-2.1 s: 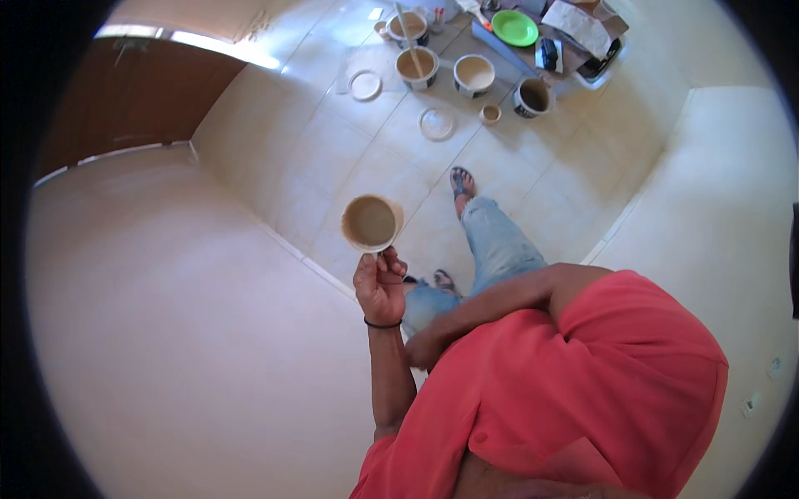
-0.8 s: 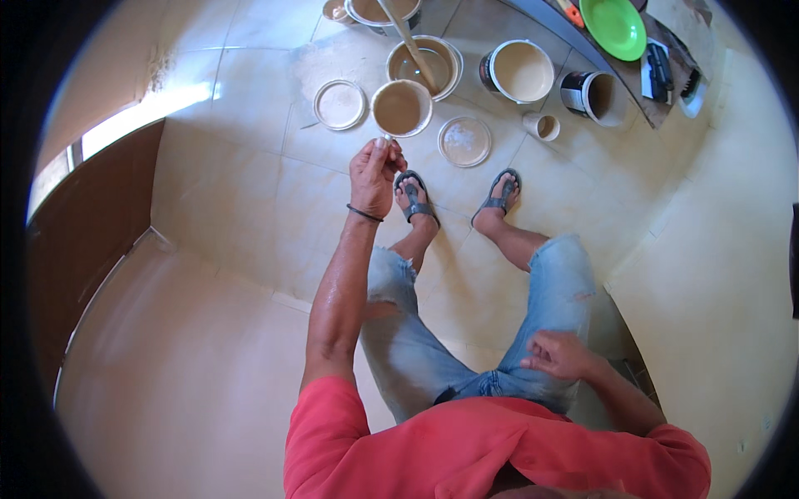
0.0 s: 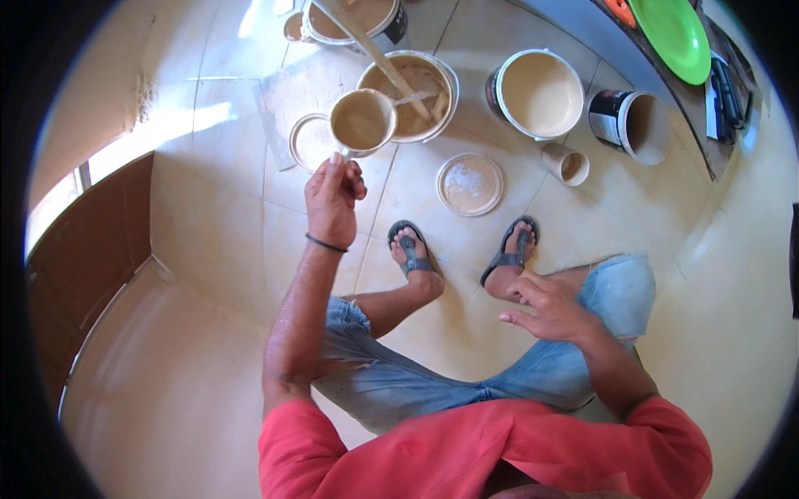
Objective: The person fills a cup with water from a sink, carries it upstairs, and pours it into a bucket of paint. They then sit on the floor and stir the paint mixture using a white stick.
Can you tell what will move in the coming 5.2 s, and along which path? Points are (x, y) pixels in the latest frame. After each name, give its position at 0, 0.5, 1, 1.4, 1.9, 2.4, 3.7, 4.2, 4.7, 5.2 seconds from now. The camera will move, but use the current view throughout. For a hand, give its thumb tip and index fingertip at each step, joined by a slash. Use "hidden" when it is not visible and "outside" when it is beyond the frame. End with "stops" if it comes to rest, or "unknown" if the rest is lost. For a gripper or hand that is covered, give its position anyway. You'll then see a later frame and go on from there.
paint-stained plastic mug: (363, 121) (279, 84) (310, 72) (318, 73) stops
white pipe stirring stick: (371, 47) (371, 47) (371, 47) (325, 56) (402, 118) (445, 133) (481, 185) (477, 173) (489, 174) (479, 189)
left hand: (333, 155)/(346, 169) (269, 105)/(279, 115) (311, 83)/(320, 86) (324, 85)/(331, 87) (350, 61)/(365, 64) (406, 47)/(401, 44) (358, 80)/(356, 81) (363, 76)/(362, 78) (367, 76)/(365, 78) (374, 76)/(372, 77)
right hand: (504, 319)/(514, 296) (467, 167)/(478, 154) (350, 37)/(370, 18) (333, 37)/(347, 12) (407, 101)/(406, 92) (425, 102)/(427, 96) (437, 152)/(443, 150) (437, 137)/(443, 136) (455, 136)/(460, 139) (443, 153)/(450, 158)

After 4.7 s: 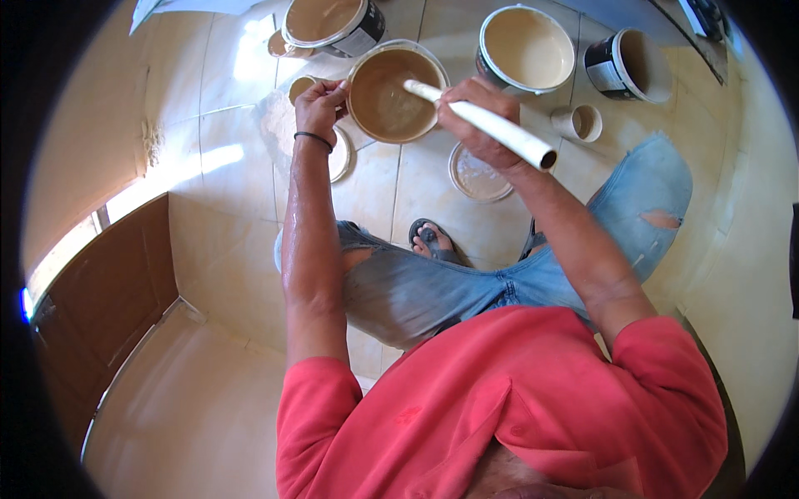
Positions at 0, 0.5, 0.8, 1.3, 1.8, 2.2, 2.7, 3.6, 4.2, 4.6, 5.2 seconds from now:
white pipe stirring stick: (477, 119) (475, 138) (483, 125) (486, 131) (482, 117) (466, 133) (470, 126) (493, 116) (482, 81) (477, 90) (471, 78)
left hand: (345, 82)/(345, 85) (352, 80)/(351, 82) (354, 80)/(353, 81) (354, 78)/(353, 80) (346, 78)/(346, 81) (338, 82)/(339, 85) (338, 80)/(338, 83) (350, 73)/(351, 75) (368, 69)/(367, 71) (361, 69)/(361, 70) (348, 75)/(348, 77)
right hand: (441, 109)/(447, 111) (433, 130)/(441, 133) (448, 119)/(449, 120) (447, 126)/(457, 125) (442, 112)/(444, 113) (423, 134)/(431, 132) (432, 124)/(441, 125) (451, 112)/(460, 113) (441, 90)/(445, 84) (422, 105)/(430, 97) (423, 89)/(432, 82)

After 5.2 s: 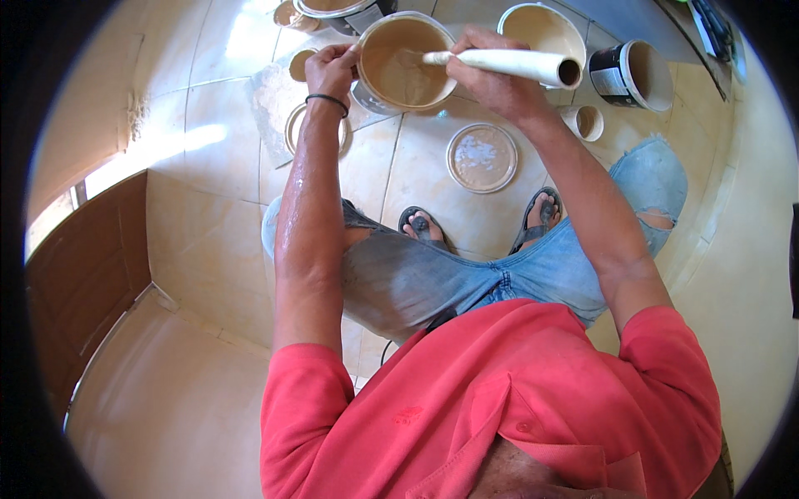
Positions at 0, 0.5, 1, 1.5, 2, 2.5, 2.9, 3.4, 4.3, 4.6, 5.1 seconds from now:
white pipe stirring stick: (499, 60) (457, 57) (456, 55) (498, 57) (473, 55) (455, 65) (466, 86) (503, 84) (494, 76) (451, 80) (479, 86)
black Weldon paint bucket: (404, 62) (379, 76) (387, 74) (428, 74) (390, 72) (390, 71) (416, 75) (419, 73) (392, 71) (386, 69) (394, 69)
left hand: (359, 46)/(358, 48) (328, 77)/(328, 77) (339, 72)/(337, 72) (394, 56)/(392, 58) (338, 69)/(338, 69) (342, 66)/(341, 67) (371, 69)/(370, 72) (380, 51)/(380, 55) (342, 59)/(342, 60) (335, 63)/(334, 64) (344, 61)/(342, 62)
right hand: (448, 64)/(458, 59) (416, 78)/(425, 73) (415, 78)/(423, 74) (448, 76)/(459, 73) (425, 70)/(438, 67) (415, 68)/(421, 64) (426, 101)/(429, 94) (451, 92)/(459, 87) (446, 75)/(459, 75) (402, 87)/(407, 81) (435, 93)/(443, 88)

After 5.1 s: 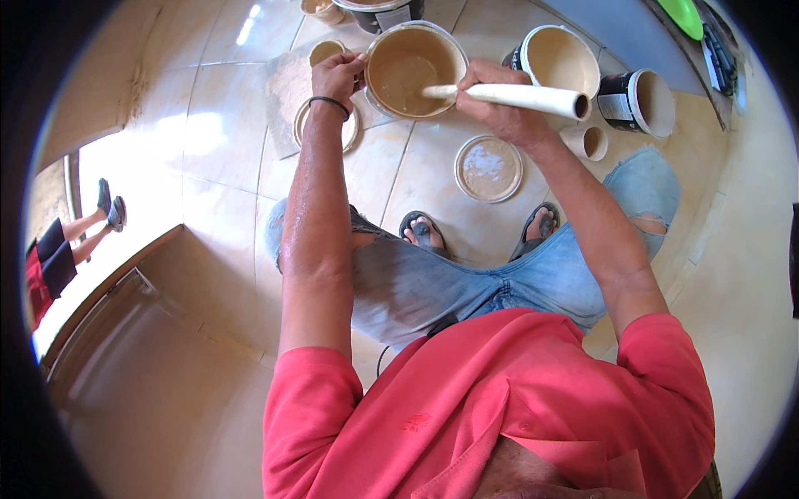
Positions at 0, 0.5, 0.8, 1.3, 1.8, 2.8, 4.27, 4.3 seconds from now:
white pipe stirring stick: (506, 94) (502, 84) (486, 97) (532, 113) (508, 64) (520, 89) (524, 131) (522, 127)
black Weldon paint bucket: (415, 70) (415, 69) (408, 70) (437, 73) (423, 66) (422, 75) (422, 89) (422, 86)
left hand: (366, 55)/(364, 56) (364, 57)/(362, 59) (358, 57)/(357, 59) (398, 48)/(396, 51) (379, 46)/(379, 49) (371, 65)/(374, 71) (396, 108)/(383, 102) (396, 107)/(382, 102)
right hand: (462, 95)/(470, 91) (461, 81)/(467, 78) (444, 90)/(447, 86) (482, 104)/(496, 103) (459, 58)/(470, 56) (488, 81)/(491, 76) (485, 113)/(487, 108) (484, 106)/(487, 100)

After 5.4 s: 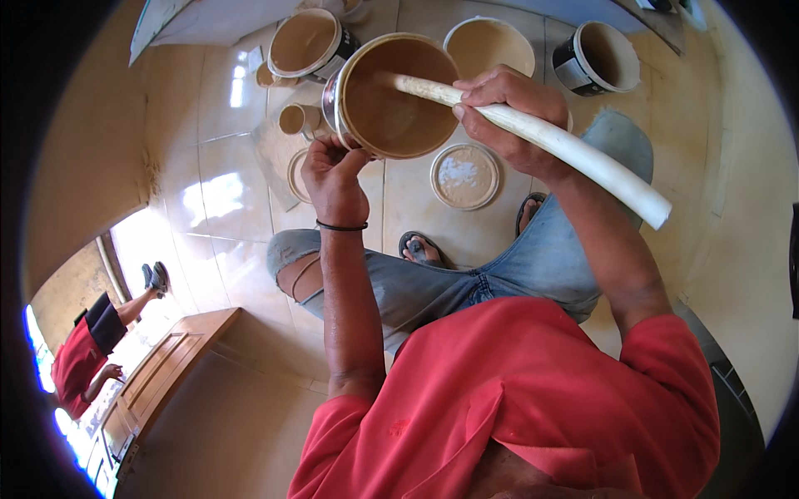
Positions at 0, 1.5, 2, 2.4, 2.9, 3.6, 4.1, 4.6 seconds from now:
white pipe stirring stick: (524, 126) (603, 60) (597, 67) (597, 73) (594, 75) (587, 95) (572, 82) (554, 69)
black Weldon paint bucket: (392, 96) (522, 17) (542, 14) (554, 22) (539, 28) (522, 38) (527, 43) (526, 57)
left hand: (362, 149)/(348, 141) (449, 88)/(450, 79) (451, 92)/(456, 84) (452, 104)/(461, 94) (442, 102)/(448, 96) (436, 105)/(442, 101) (430, 104)/(438, 97) (425, 103)/(426, 99)
right hand: (463, 116)/(472, 107) (562, 28)/(563, 29) (557, 41)/(562, 42) (563, 46)/(567, 49) (550, 47)/(553, 50) (548, 63)/(553, 68) (531, 54)/(533, 59) (525, 49)/(526, 53)

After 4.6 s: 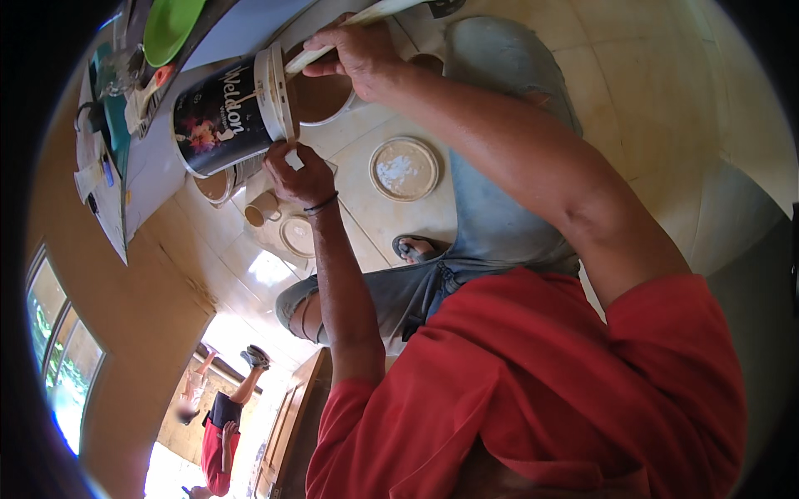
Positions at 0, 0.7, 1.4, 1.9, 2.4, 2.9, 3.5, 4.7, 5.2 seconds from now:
white pipe stirring stick: (356, 21) (301, 77) (286, 125) (320, 89) (327, 75) (331, 68) (325, 68) (323, 93) (307, 88)
black Weldon paint bucket: (236, 112) (227, 160) (259, 208) (278, 197) (281, 192) (261, 137) (248, 129) stops
left hand: (298, 142)/(290, 143) (266, 178)/(255, 188) (287, 227)/(281, 224) (299, 211)/(297, 212) (304, 205)/(296, 207) (280, 146)/(274, 148) (270, 195)/(273, 195) (243, 237)/(240, 238) (249, 223)/(244, 225)
right hand: (306, 40)/(317, 38) (265, 130)/(271, 119) (302, 103)/(302, 94) (312, 107)/(310, 103) (320, 106)/(320, 98) (326, 98)/(329, 89) (321, 99)/(322, 92) (319, 104)/(312, 91) (321, 104)/(316, 95)

